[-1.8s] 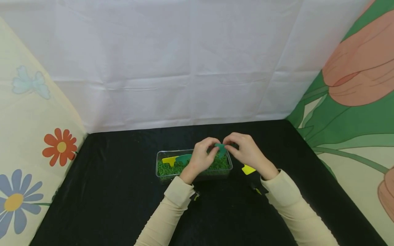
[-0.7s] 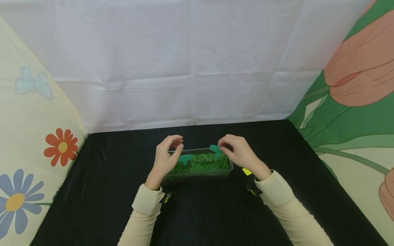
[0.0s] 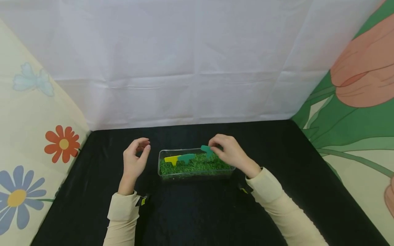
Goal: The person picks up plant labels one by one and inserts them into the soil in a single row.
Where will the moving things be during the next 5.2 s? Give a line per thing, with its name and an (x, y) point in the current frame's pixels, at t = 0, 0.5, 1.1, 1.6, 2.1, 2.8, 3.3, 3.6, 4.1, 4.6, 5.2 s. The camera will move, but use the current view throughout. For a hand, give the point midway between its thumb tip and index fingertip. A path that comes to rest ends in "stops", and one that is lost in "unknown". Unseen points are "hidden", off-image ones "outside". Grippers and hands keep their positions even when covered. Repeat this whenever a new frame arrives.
green T-shaped plant label: (207, 150) (202, 153) (200, 154) (199, 156) (199, 158) (198, 158) (198, 158) (198, 158) (201, 158) stops
left hand: (157, 143) (152, 144) (151, 146) (152, 146) (152, 147) stops
right hand: (218, 149) (211, 151) (208, 153) (208, 155) (208, 157) (207, 157) (207, 156) (207, 156) (213, 157) (232, 155) (254, 159)

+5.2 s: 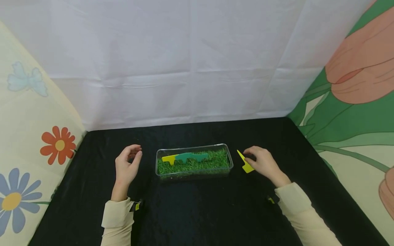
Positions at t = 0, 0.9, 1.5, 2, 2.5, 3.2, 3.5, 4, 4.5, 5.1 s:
yellow T-shaped plant label: (247, 165) (247, 165) (247, 164) (247, 165) (247, 164) (247, 161) (248, 158) stops
right hand: (253, 157) (262, 165) (262, 168) (262, 169) (261, 168) (261, 165) (264, 163) (265, 161) stops

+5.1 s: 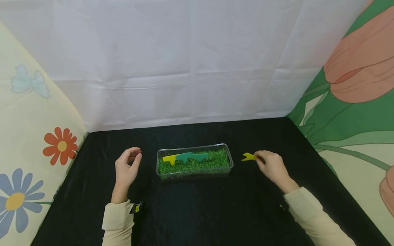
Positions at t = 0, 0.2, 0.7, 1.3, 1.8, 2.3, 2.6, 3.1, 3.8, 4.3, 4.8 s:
yellow T-shaped plant label: (250, 156) (250, 156) (252, 151) (245, 144) (227, 144) (216, 150) (213, 152) (213, 155) (212, 156) (212, 155) hidden
left hand: (148, 151) (148, 152) (147, 152) (148, 154) (151, 157) (150, 159) stops
right hand: (264, 157) (265, 156) (267, 151) (261, 144) (241, 143) (227, 147) (224, 149) (224, 153) stops

